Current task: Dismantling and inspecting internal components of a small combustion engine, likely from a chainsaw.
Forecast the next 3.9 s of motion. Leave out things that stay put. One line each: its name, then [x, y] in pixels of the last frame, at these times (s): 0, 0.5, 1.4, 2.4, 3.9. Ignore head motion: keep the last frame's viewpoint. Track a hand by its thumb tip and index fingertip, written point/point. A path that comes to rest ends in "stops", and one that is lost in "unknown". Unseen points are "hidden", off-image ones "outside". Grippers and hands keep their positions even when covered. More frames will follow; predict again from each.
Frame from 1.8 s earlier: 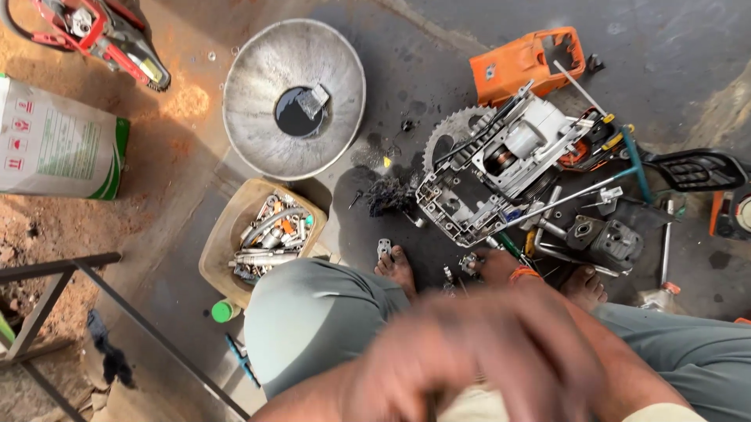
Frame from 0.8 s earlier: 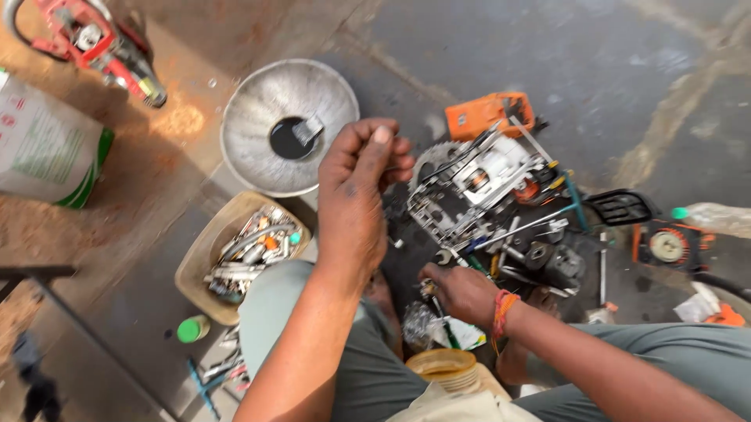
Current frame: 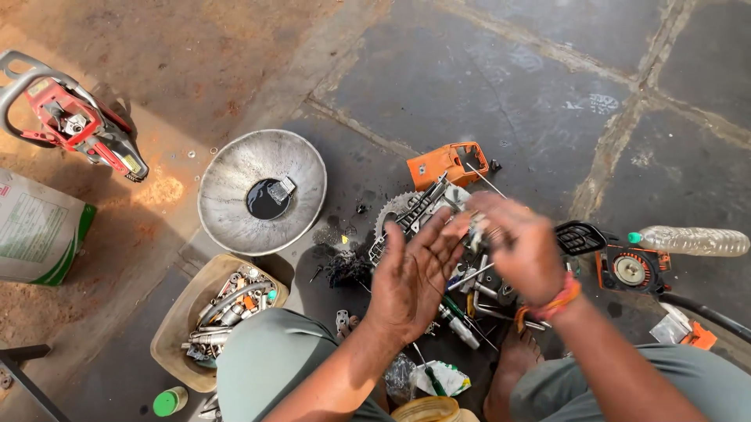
dirty blue and yellow rag: [475, 231] [559, 213] [539, 230] [514, 239] [621, 192]
left hand: [386, 222]/[448, 204] [471, 225]/[438, 192] [470, 219]/[447, 198] [476, 215]/[452, 194] [480, 222]/[456, 192]
right hand: [487, 222]/[472, 201] [582, 173]/[572, 200] [552, 196]/[544, 208] [498, 205]/[496, 193] [641, 143]/[632, 135]

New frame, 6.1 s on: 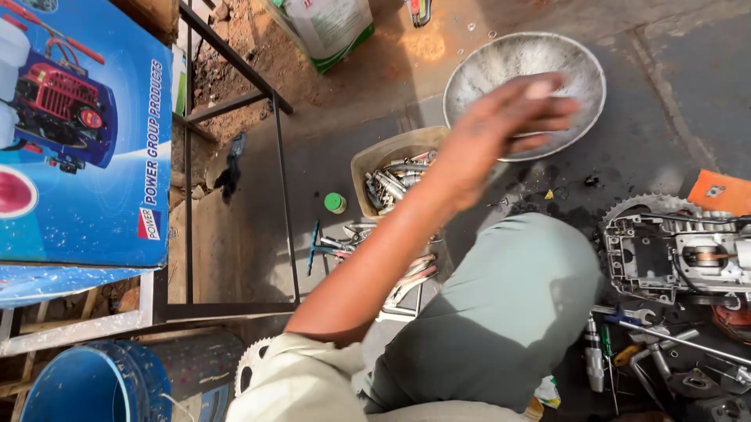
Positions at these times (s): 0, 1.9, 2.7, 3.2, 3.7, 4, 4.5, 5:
small silver carburetor: [632, 355] [632, 355] [632, 355] [656, 350] outside outside hidden outside
left hand: [536, 102]/[560, 89] outside [556, 327]/[552, 304] [573, 333]/[562, 306] [747, 409]/[726, 398] outside outside outside

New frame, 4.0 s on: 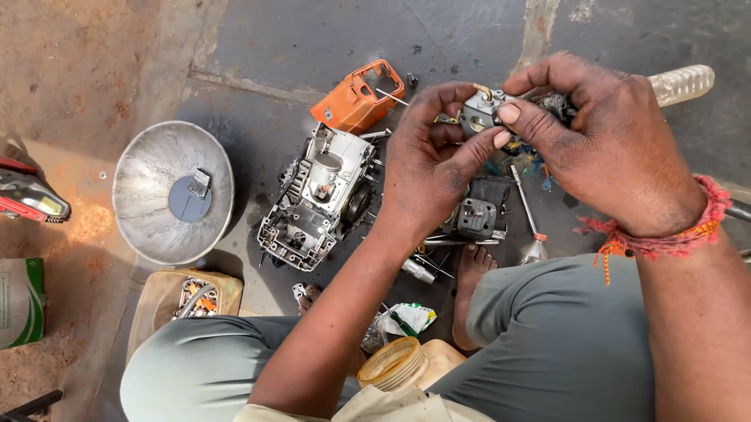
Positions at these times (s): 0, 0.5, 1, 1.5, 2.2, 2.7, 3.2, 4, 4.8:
dirty blue and yellow rag: [542, 127] [541, 120] [516, 46] hidden hidden hidden hidden hidden [367, 170]
small silver carburetor: [481, 114] [470, 117] [458, 72] [464, 103] [444, 95] [441, 99] [448, 99] [440, 93] [440, 93]
metal intake flange with two studs: [456, 172] [456, 172] [456, 172] [456, 172] [456, 172] [456, 172] [456, 172] [453, 168] [238, 290]
left hand: [498, 140]/[480, 99] [471, 152]/[456, 87] [348, 169]/[326, 116] [289, 188]/[274, 163] [298, 183]/[289, 165] [297, 182]/[286, 168] [293, 184]/[281, 169] [312, 187]/[302, 168] [349, 245]/[298, 170]
right hand: [502, 116]/[515, 94] [497, 102]/[493, 89] [482, 53]/[475, 45] [471, 93]/[473, 91] [454, 80]/[459, 78] [461, 99]/[442, 85] [457, 97]/[471, 84] [463, 170]/[465, 166] [363, 207]/[343, 175]

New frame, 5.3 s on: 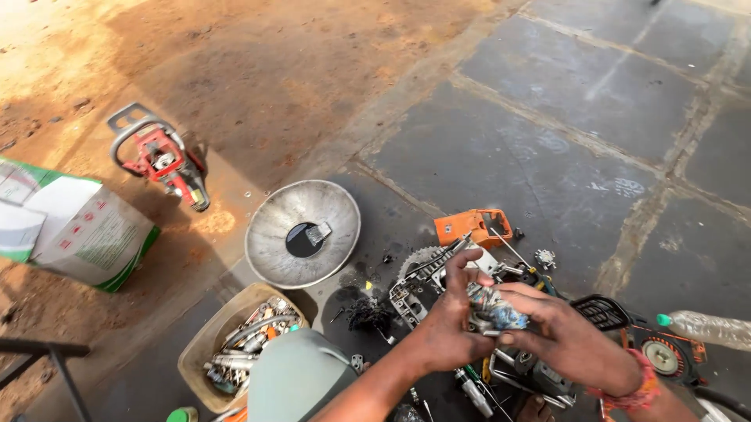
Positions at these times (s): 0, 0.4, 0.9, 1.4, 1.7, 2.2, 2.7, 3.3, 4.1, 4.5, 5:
dirty blue and yellow rag: [499, 311] [500, 321] [531, 282] [477, 310] [487, 327] [499, 349] [529, 317] [466, 308] [511, 296] [514, 301] [506, 301]
metal intake flange with two studs: [475, 307] [497, 295] [467, 289] [420, 281] [405, 279] [421, 286] [432, 291] [436, 262] [468, 250] [481, 240] [464, 247]
left hand: [494, 342]/[474, 251] [483, 340]/[468, 263] [489, 318]/[490, 287] [463, 269]/[457, 262] [487, 301]/[472, 266] [482, 289]/[488, 310] [470, 267]/[485, 287] [433, 253]/[467, 255] [448, 265]/[477, 254] [459, 272]/[489, 258] [451, 265]/[484, 263]
right hand: [500, 342]/[486, 303] [487, 330]/[489, 309] [528, 280]/[525, 262] [469, 328]/[462, 297] [496, 332]/[483, 316] [524, 347]/[487, 334] [525, 332]/[505, 301] [483, 326]/[464, 297] [505, 311]/[494, 289] [509, 312]/[495, 286] [505, 320]/[482, 281]

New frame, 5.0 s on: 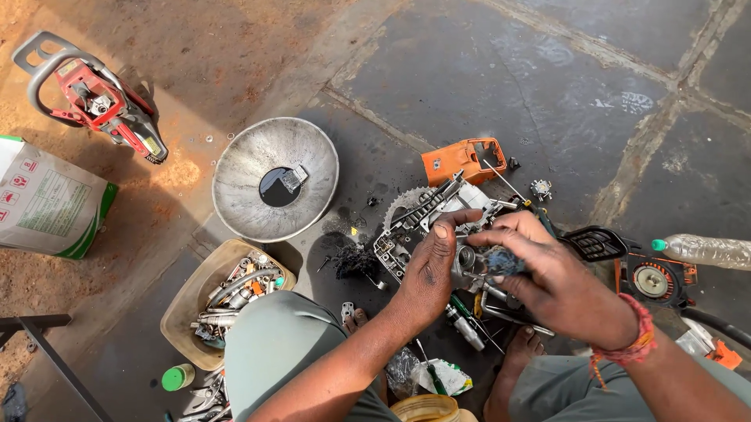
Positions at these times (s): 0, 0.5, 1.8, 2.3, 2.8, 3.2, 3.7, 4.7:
dirty blue and yellow rag: [502, 261] [478, 263] [467, 285] [485, 277] [463, 288] [491, 296] [458, 264] [451, 283]
metal intake flange with two studs: [468, 263] [461, 269] [458, 281] [466, 253] [455, 250] [460, 265] [447, 252] [442, 248]
left hand: [439, 226]/[477, 216] [445, 226]/[468, 215] [451, 218]/[492, 262] [454, 243]/[474, 240] [424, 231]/[465, 250] [430, 219]/[473, 255] [421, 220]/[456, 238] [401, 216]/[442, 232]
right hand: [501, 282]/[476, 240] [478, 284]/[459, 257] [480, 284]/[469, 268] [486, 261]/[485, 257] [459, 286]/[453, 262] [499, 281]/[495, 276] [466, 281]/[454, 255] [454, 281]/[445, 242]

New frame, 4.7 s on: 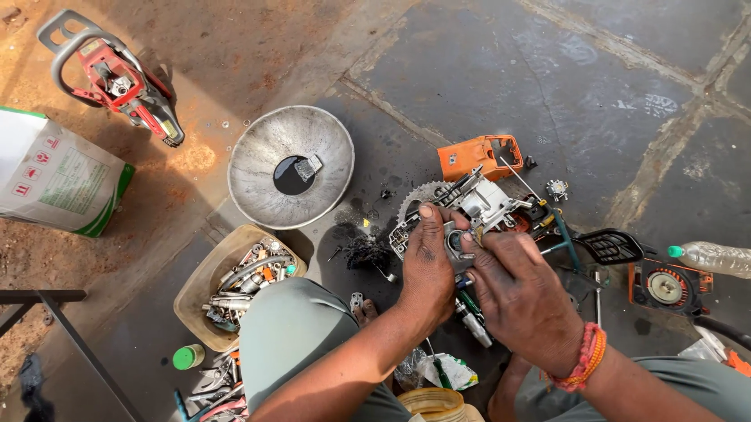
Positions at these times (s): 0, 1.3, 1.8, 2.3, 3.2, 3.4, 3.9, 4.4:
dirty blue and yellow rag: [467, 279] [511, 252] hidden hidden [457, 227] [459, 230] [474, 239] [526, 276]
metal intake flange with two studs: [458, 244] [451, 228] [455, 232] [451, 232] [442, 222] [440, 220] [449, 229] [454, 232]
left hand: [418, 210]/[458, 228] [428, 196]/[460, 207] [432, 204]/[461, 218] [431, 206]/[455, 216] [420, 208]/[460, 212] [405, 195]/[452, 199] [443, 206]/[456, 200] [436, 199]/[459, 209]
right hand: [470, 277]/[463, 237] [501, 260]/[503, 236] [478, 264]/[462, 235] [479, 271]/[451, 234] [469, 260]/[451, 215] [461, 274]/[447, 257] [462, 274]/[468, 262] [535, 290]/[532, 279]

